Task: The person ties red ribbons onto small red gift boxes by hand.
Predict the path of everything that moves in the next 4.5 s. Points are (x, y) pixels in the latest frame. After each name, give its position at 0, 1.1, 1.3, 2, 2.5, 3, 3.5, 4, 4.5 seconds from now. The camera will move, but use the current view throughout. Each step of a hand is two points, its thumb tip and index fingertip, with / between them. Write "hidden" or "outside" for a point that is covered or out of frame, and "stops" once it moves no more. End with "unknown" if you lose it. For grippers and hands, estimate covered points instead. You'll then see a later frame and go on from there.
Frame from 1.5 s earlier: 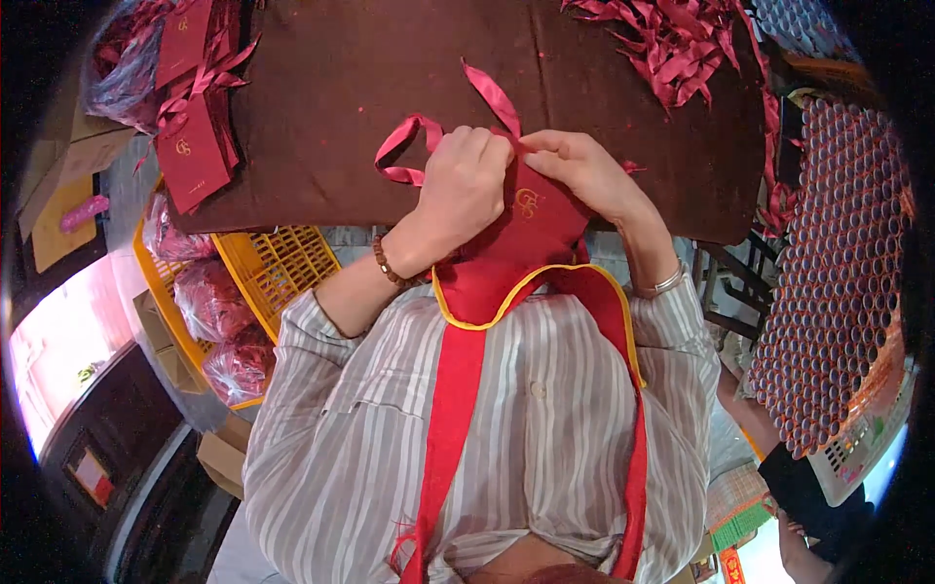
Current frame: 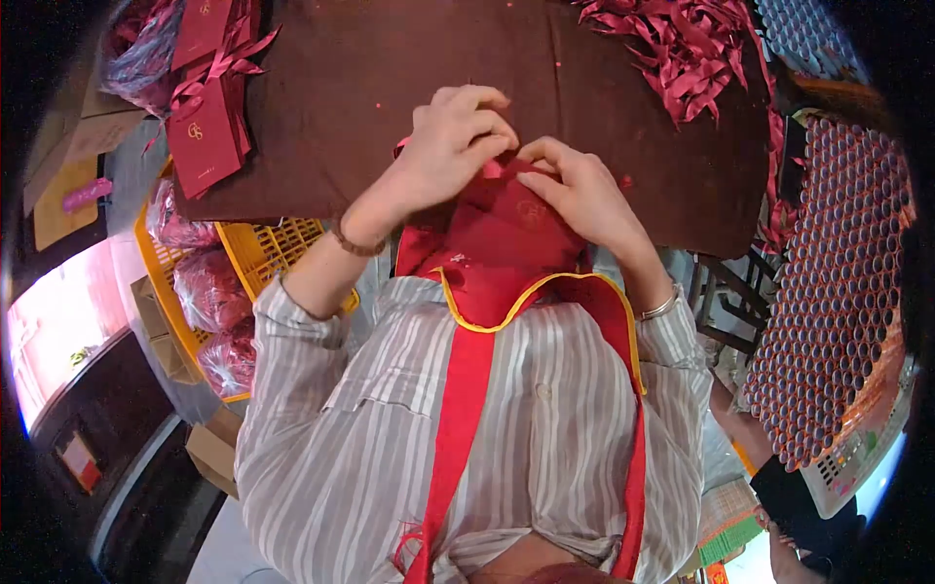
red paper gift bag with gold logo: (514, 216) (489, 221) (486, 218) (522, 212) (525, 213) (543, 207) (543, 214) (530, 211) (533, 200)
red satin ribbon: (491, 169) (456, 217) (462, 216) (457, 174) (448, 185) (552, 207) (572, 218) (562, 185) hidden
left hand: (504, 139)/(503, 142) (516, 152)/(508, 151) (512, 117)/(502, 120) (433, 183)/(441, 149) (449, 187)/(452, 144) (501, 217)/(523, 198) (505, 170)/(525, 160) (486, 169)/(487, 162) (589, 262)/(618, 201)
right hand: (529, 175)/(525, 156) (508, 204)/(498, 188) (512, 202)/(499, 186) (618, 164)/(611, 152) (490, 261)/(474, 229) (532, 284)/(515, 236) (598, 250)/(592, 231) (636, 222)/(627, 224) (588, 225)/(574, 232)

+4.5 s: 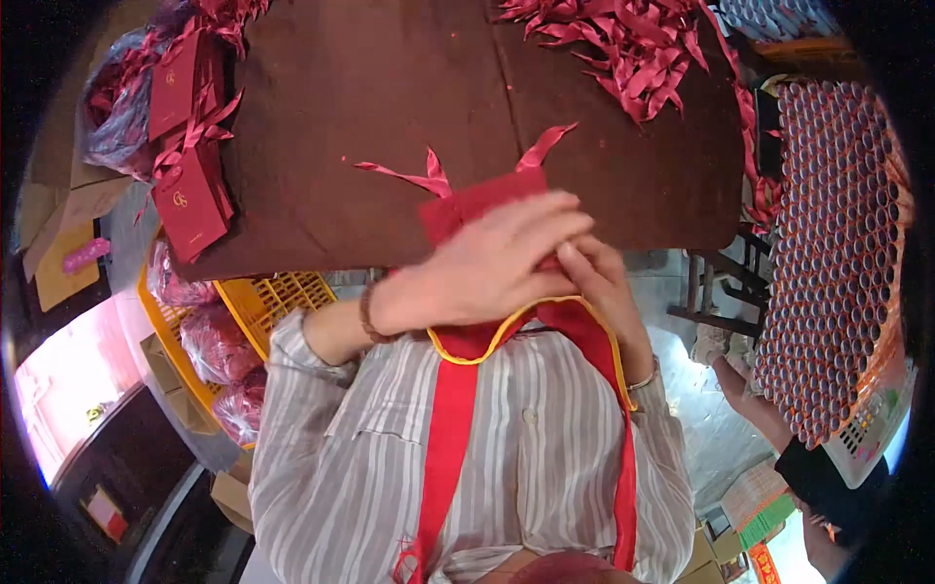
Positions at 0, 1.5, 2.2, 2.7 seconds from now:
red paper gift bag with gold logo: (500, 231) (508, 248) (492, 255) (496, 257)
red satin ribbon: hidden (424, 229) (403, 223) (413, 207)
left hand: (561, 283)/(581, 219) (494, 236)/(499, 223) (493, 226)/(489, 221) (503, 222)/(504, 215)
right hand: (558, 246)/(547, 254) (559, 220)/(561, 212) (537, 201)/(532, 211) (531, 230)/(529, 216)

